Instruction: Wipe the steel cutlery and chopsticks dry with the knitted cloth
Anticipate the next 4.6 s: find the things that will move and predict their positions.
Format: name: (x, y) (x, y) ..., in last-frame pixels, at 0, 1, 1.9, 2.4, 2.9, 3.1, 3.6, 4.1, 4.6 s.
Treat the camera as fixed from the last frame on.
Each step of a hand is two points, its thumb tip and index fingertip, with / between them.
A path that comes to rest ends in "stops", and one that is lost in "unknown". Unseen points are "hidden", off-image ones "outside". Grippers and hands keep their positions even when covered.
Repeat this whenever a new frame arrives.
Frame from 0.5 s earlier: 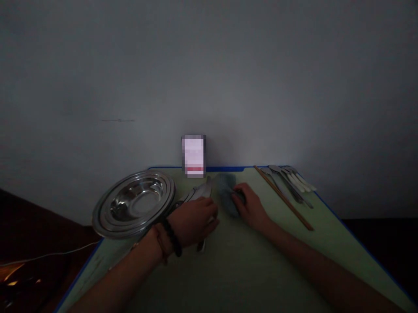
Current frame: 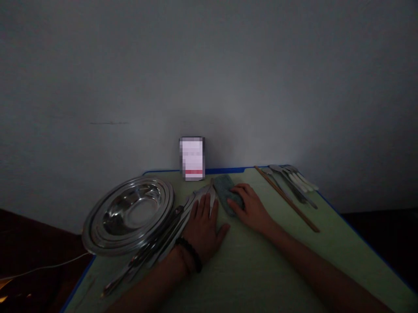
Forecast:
grey-green knitted cloth: (227, 193) (228, 181) (236, 185) (240, 183) (244, 181) (246, 185) (247, 185) (236, 194) (239, 195)
steel table knife: (220, 215) (220, 215) (234, 212) (235, 207) (253, 212) (252, 212) (252, 204) (242, 203) (242, 204)
left hand: (227, 224)/(218, 201) (222, 217)/(218, 205) (226, 209)/(218, 205) (221, 211)/(219, 213) (237, 202)/(237, 209) (235, 204)/(237, 205) (233, 202)/(236, 200) (226, 197)/(226, 207) (225, 195)/(230, 201)
right hand: (230, 199)/(229, 190) (234, 198)/(227, 185) (237, 183)/(236, 185) unknown

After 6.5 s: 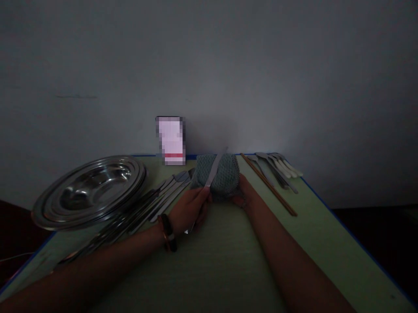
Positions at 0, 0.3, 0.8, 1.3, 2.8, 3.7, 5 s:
grey-green knitted cloth: (218, 176) (212, 180) (233, 175) (242, 175) (221, 176) hidden hidden
steel table knife: (208, 185) (209, 187) (218, 192) (226, 196) (221, 191) (219, 188) (220, 192)
left hand: (211, 188)/(210, 204) (211, 189)/(212, 206) (218, 202)/(220, 207) (221, 218)/(229, 207) (226, 217)/(227, 218) (217, 202)/(211, 192) (217, 200)/(218, 202)
right hand: (223, 166)/(220, 169) (212, 174)/(209, 178) (241, 158)/(236, 166) (246, 161)/(245, 168) (226, 159)/(220, 164) unknown

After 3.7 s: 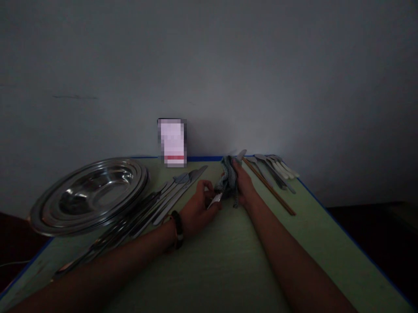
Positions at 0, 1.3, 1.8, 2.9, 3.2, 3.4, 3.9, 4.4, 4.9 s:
grey-green knitted cloth: hidden hidden (223, 172) (233, 173) (238, 170) (234, 170) (229, 172) stops
steel table knife: (222, 190) (223, 193) (219, 187) (229, 190) (232, 188) (229, 187) (227, 188) (226, 191) (225, 194)
left hand: (220, 203)/(214, 194) (220, 201)/(221, 204) (216, 194)/(217, 192) (218, 211)/(225, 221) (226, 216)/(229, 218) (225, 208)/(231, 208) (223, 208)/(231, 194) (222, 205)/(223, 185) (222, 199)/(222, 199)

